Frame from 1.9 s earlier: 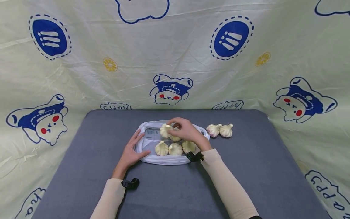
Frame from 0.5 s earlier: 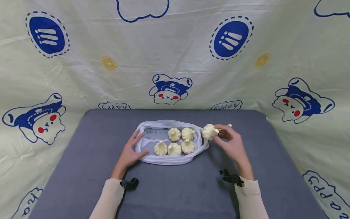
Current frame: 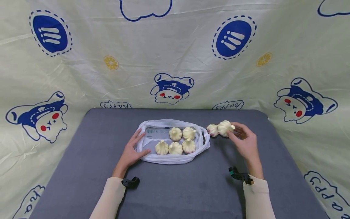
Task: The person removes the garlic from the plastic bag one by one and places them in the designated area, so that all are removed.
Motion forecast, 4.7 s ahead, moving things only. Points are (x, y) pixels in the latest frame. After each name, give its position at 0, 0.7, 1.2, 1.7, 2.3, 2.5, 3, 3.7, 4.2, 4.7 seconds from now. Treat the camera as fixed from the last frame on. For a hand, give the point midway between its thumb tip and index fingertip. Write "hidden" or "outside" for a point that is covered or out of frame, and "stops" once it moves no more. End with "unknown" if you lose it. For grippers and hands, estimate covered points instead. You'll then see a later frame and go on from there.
white garlic bulb: (225, 128) (236, 128) (241, 129) (241, 133) stops
right hand: (234, 127) (245, 127) (250, 128) (249, 131) (249, 131) (248, 130) (248, 130) (250, 130) (250, 128) (241, 129)

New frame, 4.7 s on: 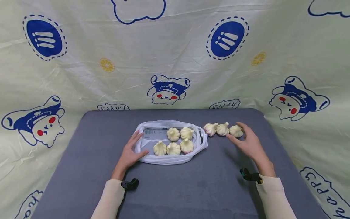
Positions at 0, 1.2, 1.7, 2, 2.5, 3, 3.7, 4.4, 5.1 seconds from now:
right hand: (237, 128) (198, 131) (179, 133) (173, 135) (168, 137) (164, 139) (165, 144) (162, 147) (162, 148)

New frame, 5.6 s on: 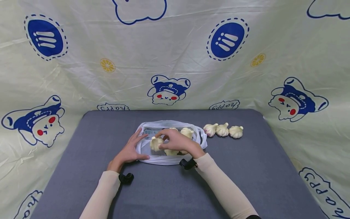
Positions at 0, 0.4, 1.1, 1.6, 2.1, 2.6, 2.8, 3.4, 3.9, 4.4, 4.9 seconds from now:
white garlic bulb: (156, 144) (162, 139) (175, 134) (192, 133) (204, 129) (211, 129) (214, 129) (219, 128) (228, 127) (236, 126) (246, 125)
right hand: (163, 142) (170, 137) (185, 134) (201, 132) (212, 130) (221, 129) (223, 129) (228, 129) (236, 127) (244, 126) (254, 125)

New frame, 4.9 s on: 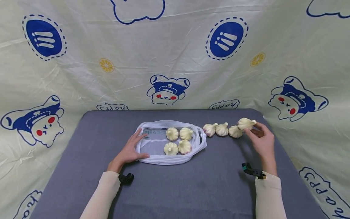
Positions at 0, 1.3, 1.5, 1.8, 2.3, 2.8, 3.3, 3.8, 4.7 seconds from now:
white garlic bulb: (246, 125) (251, 130) (249, 131) stops
right hand: (253, 125) (259, 129) (258, 129) (257, 130) (256, 130) (256, 131) (257, 133) (249, 136) (218, 130)

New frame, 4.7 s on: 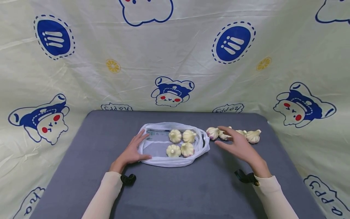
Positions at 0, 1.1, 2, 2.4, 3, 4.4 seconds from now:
white garlic bulb: (175, 136) (175, 136) (175, 136) (175, 136) (175, 134) (185, 130)
right hand: (222, 134) (187, 128) (182, 131) (182, 133) (181, 132) (193, 128)

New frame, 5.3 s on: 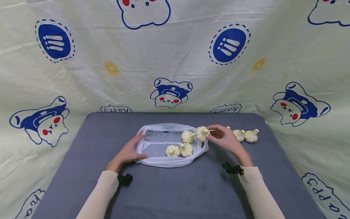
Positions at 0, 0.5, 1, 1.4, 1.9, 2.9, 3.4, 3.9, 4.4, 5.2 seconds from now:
white garlic bulb: (202, 134) (211, 138) (216, 143) (215, 146) (213, 146) (211, 146) stops
right hand: (211, 132) (221, 137) (225, 142) (224, 145) (222, 145) (221, 146) (222, 144) (219, 138) (208, 135) (184, 141)

